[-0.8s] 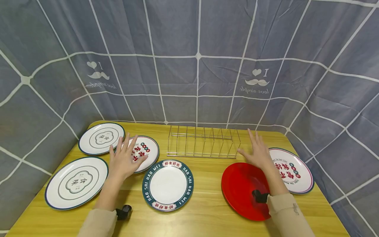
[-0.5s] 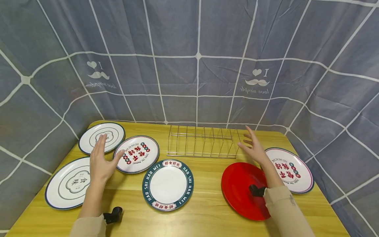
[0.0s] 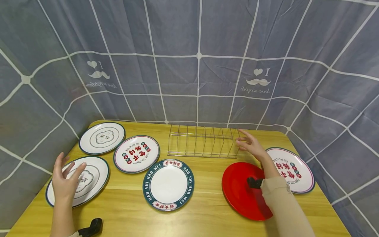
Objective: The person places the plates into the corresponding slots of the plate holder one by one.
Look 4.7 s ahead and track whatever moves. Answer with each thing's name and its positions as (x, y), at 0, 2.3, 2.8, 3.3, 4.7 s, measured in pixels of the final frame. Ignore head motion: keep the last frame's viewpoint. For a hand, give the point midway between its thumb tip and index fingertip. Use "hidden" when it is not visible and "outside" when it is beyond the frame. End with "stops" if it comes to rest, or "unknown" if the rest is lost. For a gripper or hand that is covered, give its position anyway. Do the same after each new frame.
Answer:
white plate with black floral emblem: (79, 182) (79, 180) (78, 173) (77, 166) (183, 125)
left hand: (70, 159) (53, 185) unknown

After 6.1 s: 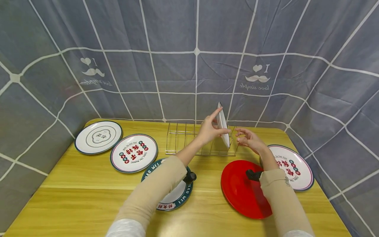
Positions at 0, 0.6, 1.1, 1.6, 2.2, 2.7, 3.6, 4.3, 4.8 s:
white plate with black floral emblem: (223, 125) (225, 126) (225, 131) stops
left hand: (224, 118) (229, 120) (229, 125) (230, 129) (210, 128) (168, 129) (114, 146) (113, 155) (115, 157)

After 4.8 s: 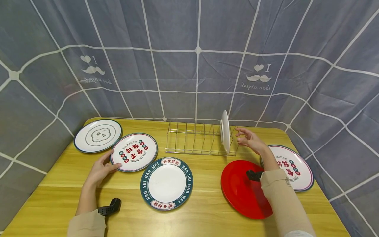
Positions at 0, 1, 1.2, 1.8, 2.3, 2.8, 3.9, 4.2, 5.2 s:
white plate with red characters: (134, 152) (135, 148) (135, 144) (139, 124) (165, 119) (193, 118) (216, 124) (216, 128) (216, 131)
left hand: (114, 156) (115, 147) (115, 142) (120, 124) (149, 117) (181, 114) (217, 121) (219, 125) (217, 128)

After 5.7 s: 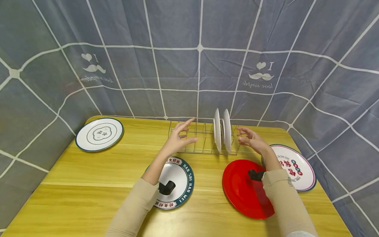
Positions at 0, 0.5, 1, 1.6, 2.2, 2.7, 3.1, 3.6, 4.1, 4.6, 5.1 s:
plate with lettered teal rim: (170, 183) (170, 183) (170, 183) (169, 178) (170, 179) (171, 178) (172, 174) (177, 156) (189, 132) (199, 124) (205, 123)
left hand: (194, 128) (167, 142) (149, 156) (150, 172) (152, 173) (153, 168) (154, 163) (160, 149) (174, 131) (190, 123) (202, 120)

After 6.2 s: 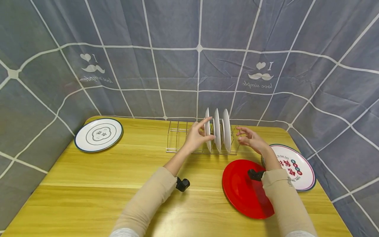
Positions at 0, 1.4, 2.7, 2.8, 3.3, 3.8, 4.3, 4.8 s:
white plate with black floral emblem: (99, 134) (99, 134) (99, 134) (99, 134) (99, 134) (100, 136) (105, 138) (110, 136)
left hand: (212, 127) (139, 122) (82, 141) (83, 141) (84, 146) (83, 148) (86, 148) (90, 142)

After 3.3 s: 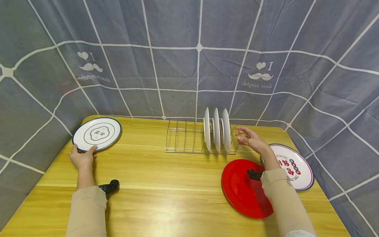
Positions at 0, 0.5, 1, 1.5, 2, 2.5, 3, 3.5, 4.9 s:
white plate with black floral emblem: (97, 134) (98, 136) (103, 138) (108, 137) (119, 127) (141, 117) (173, 117) (190, 117) (199, 128)
left hand: (82, 145) (81, 148) (84, 148) (87, 142) (97, 130) (121, 119) (157, 117) (181, 116) (199, 127)

